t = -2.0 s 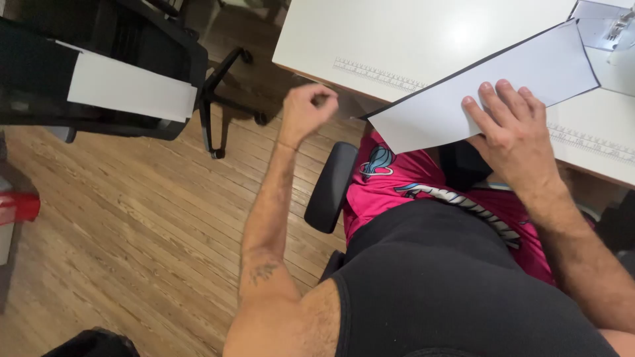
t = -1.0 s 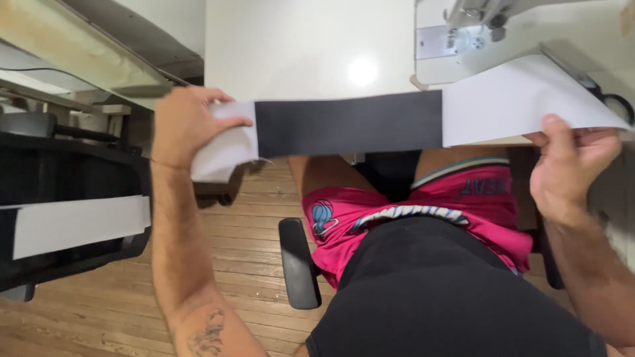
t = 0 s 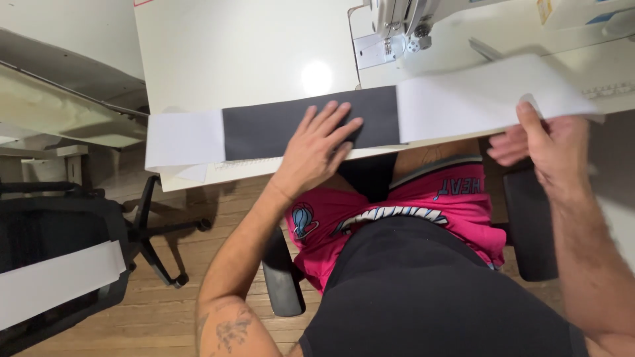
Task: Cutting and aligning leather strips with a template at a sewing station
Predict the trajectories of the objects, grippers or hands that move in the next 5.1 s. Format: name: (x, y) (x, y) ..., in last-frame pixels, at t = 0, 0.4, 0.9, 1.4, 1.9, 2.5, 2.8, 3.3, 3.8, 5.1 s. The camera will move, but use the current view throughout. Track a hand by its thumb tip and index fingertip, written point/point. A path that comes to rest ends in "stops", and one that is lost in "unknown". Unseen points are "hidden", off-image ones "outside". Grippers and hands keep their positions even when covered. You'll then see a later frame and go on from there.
long white-black-white sewn leather strip: (313, 123) (300, 124) (299, 126) (300, 125) (299, 121) (300, 107) (300, 105) (300, 101) stops
left hand: (350, 146)/(361, 120) (381, 134)/(385, 102) (375, 133)/(386, 101) (391, 134)/(386, 89) (393, 124)/(386, 77) (390, 99)/(385, 59) (392, 98)/(383, 55) (392, 92)/(381, 47) (392, 87)/(381, 43) (396, 95)/(379, 40)
right hand: (516, 104)/(503, 134) (395, 128)/(396, 93) (405, 120)/(396, 82) (405, 121)/(397, 78) (397, 122)/(390, 78) (400, 106)/(393, 62) (402, 104)/(396, 60) (403, 99)/(396, 56) (403, 94)/(399, 50) (402, 94)/(401, 48)

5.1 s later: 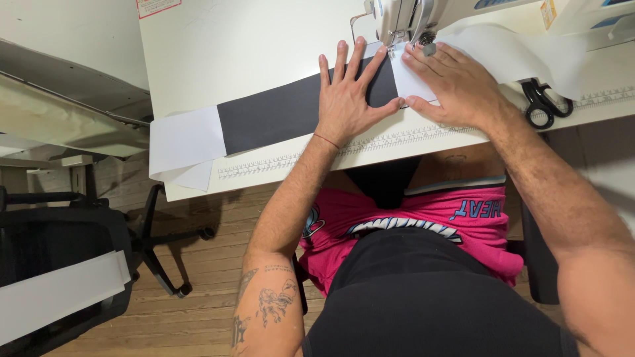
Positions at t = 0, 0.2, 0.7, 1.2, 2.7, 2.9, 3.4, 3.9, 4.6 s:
long white-black-white sewn leather strip: (306, 105) (304, 105) (305, 104) (305, 103) (305, 101) (305, 100) (304, 98) (303, 92) (301, 84)
left hand: (401, 101)/(383, 47) (401, 101)/(383, 47) (400, 99)/(381, 47) (402, 100)/(383, 46) (400, 101)/(383, 46) (400, 100)/(381, 44) (397, 95)/(379, 43) (397, 88)/(378, 38) (396, 78)/(375, 26)
right hand: (407, 101)/(405, 54) (408, 101)/(405, 55) (406, 100)/(403, 53) (547, 66)/(602, 25) (430, 92)/(447, 48) (429, 93)/(446, 45) (428, 89)/(446, 41) (428, 83)/(444, 33) (426, 73)/(445, 35)

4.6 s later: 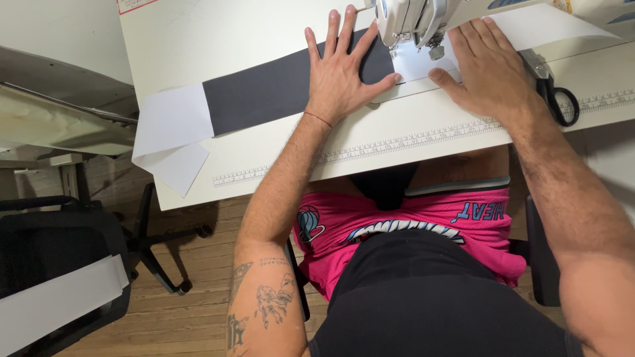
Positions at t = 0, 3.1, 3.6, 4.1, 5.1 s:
long white-black-white sewn leather strip: (298, 83) (290, 57) (287, 65) (283, 76) (281, 103)
left hand: (399, 77)/(376, 19) (379, 38)/(376, 5) (374, 30)/outside (365, 28)/outside (338, 33)/(298, 20)

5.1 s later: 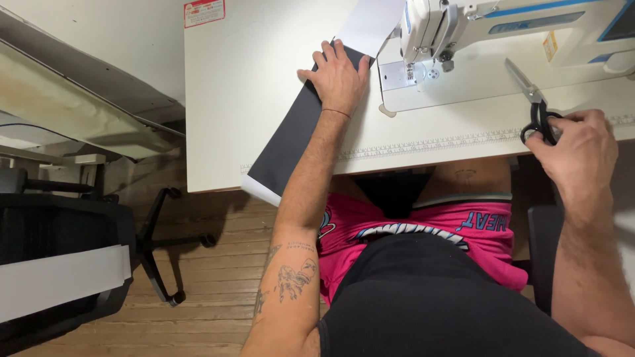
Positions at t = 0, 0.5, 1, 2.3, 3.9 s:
long white-black-white sewn leather strip: (310, 111) (345, 110) (350, 112) (309, 140) outside
black-handled scissors: (537, 101) (494, 137) (388, 124) (400, 134) hidden
left hand: (366, 58)/(334, 44) (349, 74)/(319, 67) (334, 79)/(329, 90) (291, 123)/(283, 106) outside
right hand: (537, 136)/(548, 122) (478, 163)/(480, 172) (397, 115)/(385, 157) (409, 155)/(431, 151) (121, 292)/(135, 290)

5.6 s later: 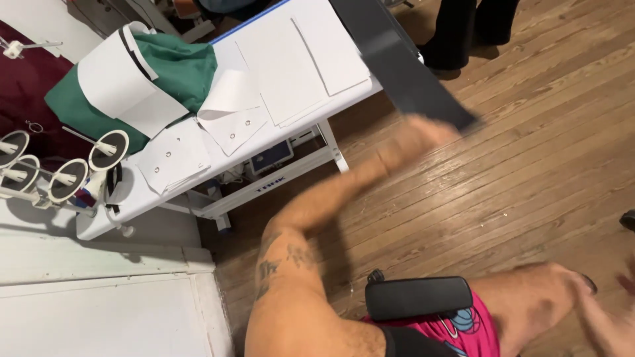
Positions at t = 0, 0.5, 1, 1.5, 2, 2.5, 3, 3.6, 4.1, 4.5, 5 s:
black leather strip: (412, 79) (550, 268) (595, 285) outside outside outside outside outside outside outside outside
white leather strip: (325, 45) (332, 38) (361, 59) outside hidden outside outside outside outside outside hidden
left hand: (448, 137)/(461, 140) (363, 81)/(349, 57) (378, 107)/(381, 99) outside outside outside outside outside outside outside outside
right hand: (572, 281)/(624, 269) (578, 269)/(590, 256) outside outside outside outside outside outside outside outside outside

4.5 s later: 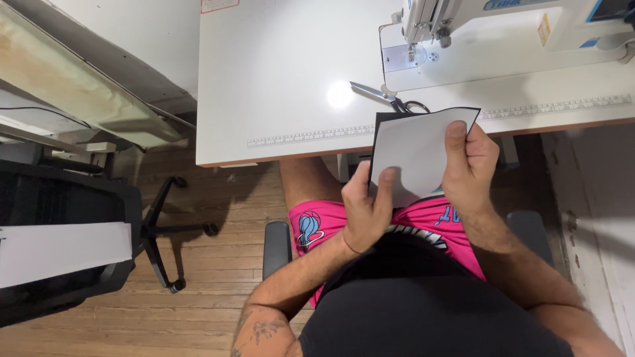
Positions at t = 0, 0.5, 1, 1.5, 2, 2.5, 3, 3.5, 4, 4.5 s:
black-handled scissors: (394, 101) (391, 97) (546, 54) (551, 62) stops
black leather strip: (389, 116) (307, 60) (288, 139) (288, 130) (287, 132) (286, 133) (293, 125) (292, 127) (269, 92) (267, 88)
white leather strip: (417, 154) (271, 108) (357, 104) (359, 98) (356, 102) (355, 101) (358, 89) (357, 90) (352, 93) (340, 85)
left hand: (390, 165)/(389, 174) (261, 87)/(257, 88) (372, 86)/(353, 92) (372, 82)/(358, 94) (369, 85)/(358, 94) (369, 83)/(361, 89) (369, 71)/(364, 80) (368, 72)/(363, 80) (369, 72)/(354, 59) (409, 97)/(412, 68)
right hand: (458, 124)/(441, 150) (394, 117)/(391, 99) (535, 82)/(544, 59) (406, 117)/(409, 99) (408, 117)/(410, 99) (408, 118)/(410, 99) (403, 118)/(412, 87) stops

